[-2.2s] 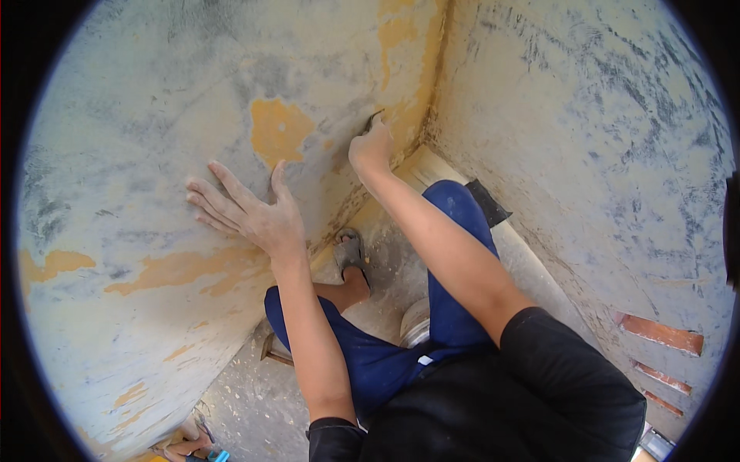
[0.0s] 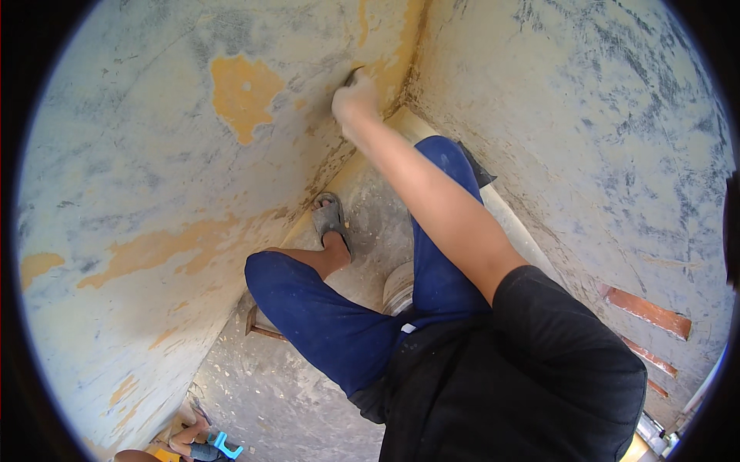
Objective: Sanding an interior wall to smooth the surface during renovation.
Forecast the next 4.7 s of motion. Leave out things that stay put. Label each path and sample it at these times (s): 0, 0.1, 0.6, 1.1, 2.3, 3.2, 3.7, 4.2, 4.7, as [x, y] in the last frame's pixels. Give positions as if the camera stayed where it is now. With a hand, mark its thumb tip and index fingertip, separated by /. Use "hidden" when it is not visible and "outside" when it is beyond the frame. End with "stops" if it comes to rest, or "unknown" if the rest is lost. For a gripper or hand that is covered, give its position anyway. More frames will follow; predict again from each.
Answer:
right hand: [344, 94]/[345, 78] [350, 90]/[354, 70] [352, 87]/[357, 67] [353, 89]/[358, 73] [347, 95]/[349, 78] [355, 78]/[363, 56] [349, 92]/[356, 70] [353, 89]/[360, 65] [352, 83]/[361, 62]

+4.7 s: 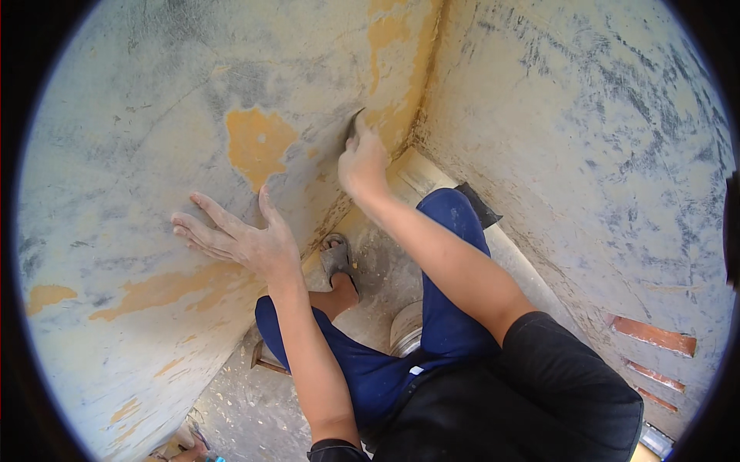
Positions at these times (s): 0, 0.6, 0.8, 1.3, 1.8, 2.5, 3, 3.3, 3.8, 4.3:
small dark piece of sandpaper: [353, 124] [359, 128] [349, 138] [351, 133] [344, 146] [356, 133] [330, 155] [325, 157] [302, 169] [299, 172]
right hand: [361, 128]/[370, 106] [355, 143]/[356, 125] [354, 149]/[357, 126] [356, 146]/[363, 119] [349, 156]/[354, 132] [351, 146]/[355, 127] [330, 171]/[337, 148] [319, 177]/[326, 154] [311, 181]/[322, 148] [308, 184]/[318, 152]

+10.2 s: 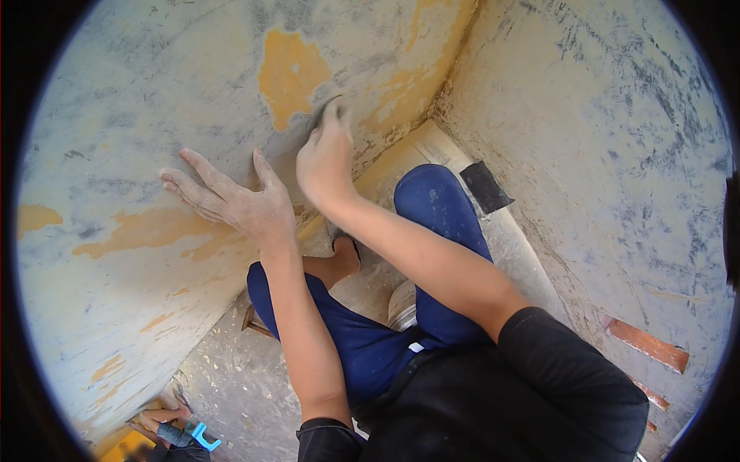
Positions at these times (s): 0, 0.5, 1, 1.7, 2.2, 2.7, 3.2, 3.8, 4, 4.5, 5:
small dark piece of sandpaper: [324, 112] [321, 114] [320, 120] [322, 115] [310, 117] [318, 118] [325, 119] [342, 109] [333, 112] stops

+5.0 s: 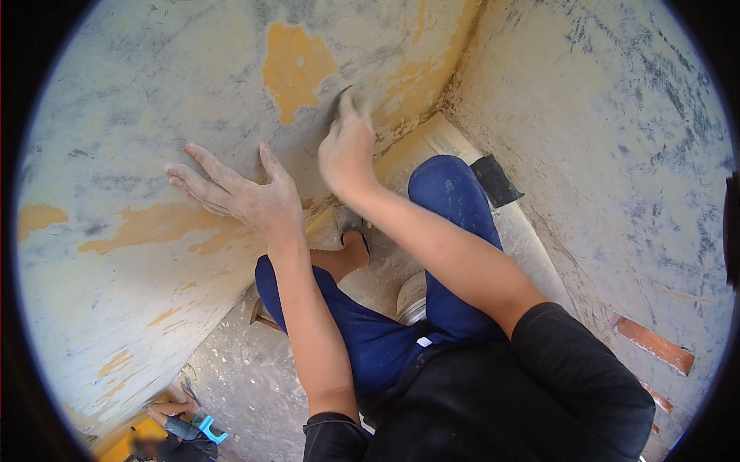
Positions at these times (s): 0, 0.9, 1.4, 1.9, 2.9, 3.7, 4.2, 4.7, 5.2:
small dark piece of sandpaper: [340, 102] [365, 96] [372, 91] [376, 91] [385, 88] [388, 91] [380, 94] [386, 89] [385, 86]
right hand: [339, 123]/[353, 92] [359, 111]/[371, 90] [368, 108]/[378, 86] [369, 105]/[380, 85] [378, 103]/[390, 81] [385, 108]/[396, 84] [383, 106]/[396, 84] [385, 105]/[400, 80] [386, 100]/[397, 77]

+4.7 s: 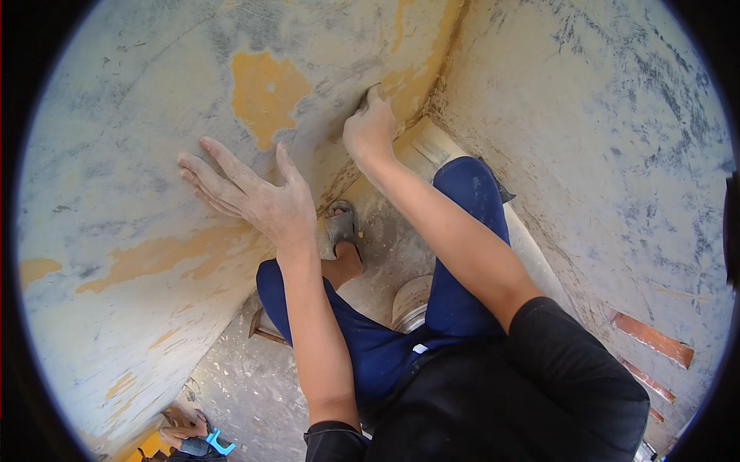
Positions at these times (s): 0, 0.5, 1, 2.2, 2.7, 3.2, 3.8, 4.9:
small dark piece of sandpaper: [365, 97] [365, 94] [368, 91] [358, 104] [351, 107] [349, 105] [368, 93] [362, 103]
right hand: [365, 114]/[380, 86] [366, 109]/[376, 83] [373, 104]/[385, 77] [365, 112]/[367, 92] [359, 114]/[362, 96] [361, 110]/[367, 90] [356, 117]/[369, 86] [366, 108]/[367, 93]

